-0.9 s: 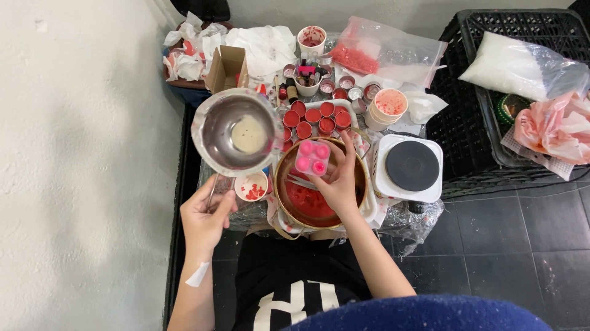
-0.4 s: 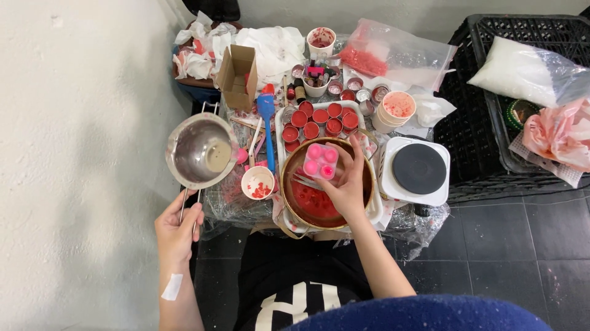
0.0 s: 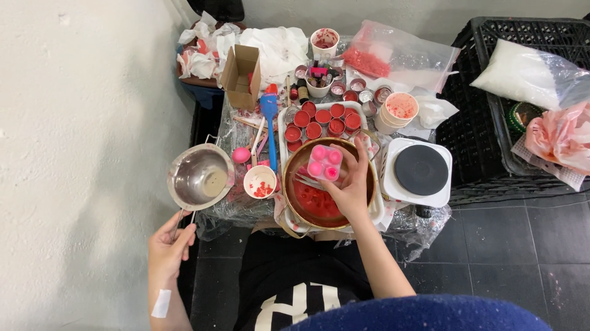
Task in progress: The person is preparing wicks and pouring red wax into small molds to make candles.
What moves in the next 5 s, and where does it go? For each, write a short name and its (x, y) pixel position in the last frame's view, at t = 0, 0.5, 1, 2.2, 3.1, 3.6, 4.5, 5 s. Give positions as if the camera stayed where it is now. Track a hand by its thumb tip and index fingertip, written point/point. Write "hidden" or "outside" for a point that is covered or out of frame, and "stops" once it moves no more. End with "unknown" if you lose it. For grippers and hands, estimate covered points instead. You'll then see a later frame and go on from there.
steel melting pot with wire handle: (200, 177) (198, 183) (201, 187) (272, 23) (283, 35) (279, 42) stops
pink four-cavity silicone mold: (324, 163) (325, 162) (325, 160) (341, 132) (340, 127) (337, 122) (323, 126) (310, 132)
left hand: (193, 226)/(188, 209) (181, 230)/(179, 212) (183, 234)/(181, 214) (286, 70)/(274, 70) (294, 78)/(284, 76) (303, 103)/(292, 78) (318, 151)/(333, 97) (311, 160)/(317, 106)
right hand: (319, 179)/(358, 138) (318, 179)/(360, 136) (318, 176)/(362, 134) (335, 154)/(378, 114) (335, 147)/(377, 110) (333, 141)/(374, 101) (324, 156)/(351, 105) (320, 160)/(337, 113)

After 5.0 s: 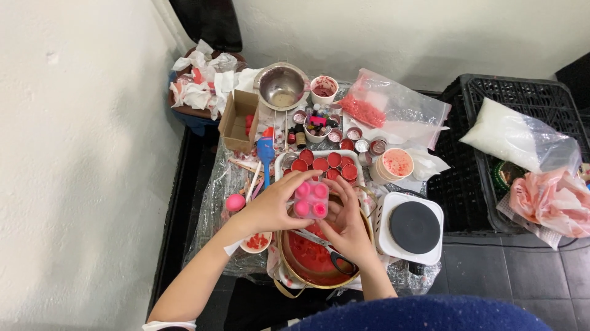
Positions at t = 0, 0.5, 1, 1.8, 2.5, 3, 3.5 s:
pink four-cavity silicone mold: (312, 200) (278, 205) (215, 200) (212, 184) (222, 181) stops
black-handled scissors: (326, 246) (326, 246) (326, 246) (317, 241) (323, 232) (326, 232) (332, 243)
left hand: (310, 225)/(320, 172) (285, 228)/(282, 174) (227, 215)/(209, 178) (225, 196)/(205, 164) (228, 199)/(218, 162) (222, 201)/(208, 160) (287, 224)/(285, 206)
right hand: (318, 221)/(338, 176) (300, 229)/(320, 181) (314, 227)/(313, 211) (317, 248)/(314, 232) (323, 241)/(319, 224) (322, 239)/(320, 218) (326, 250)/(330, 223)

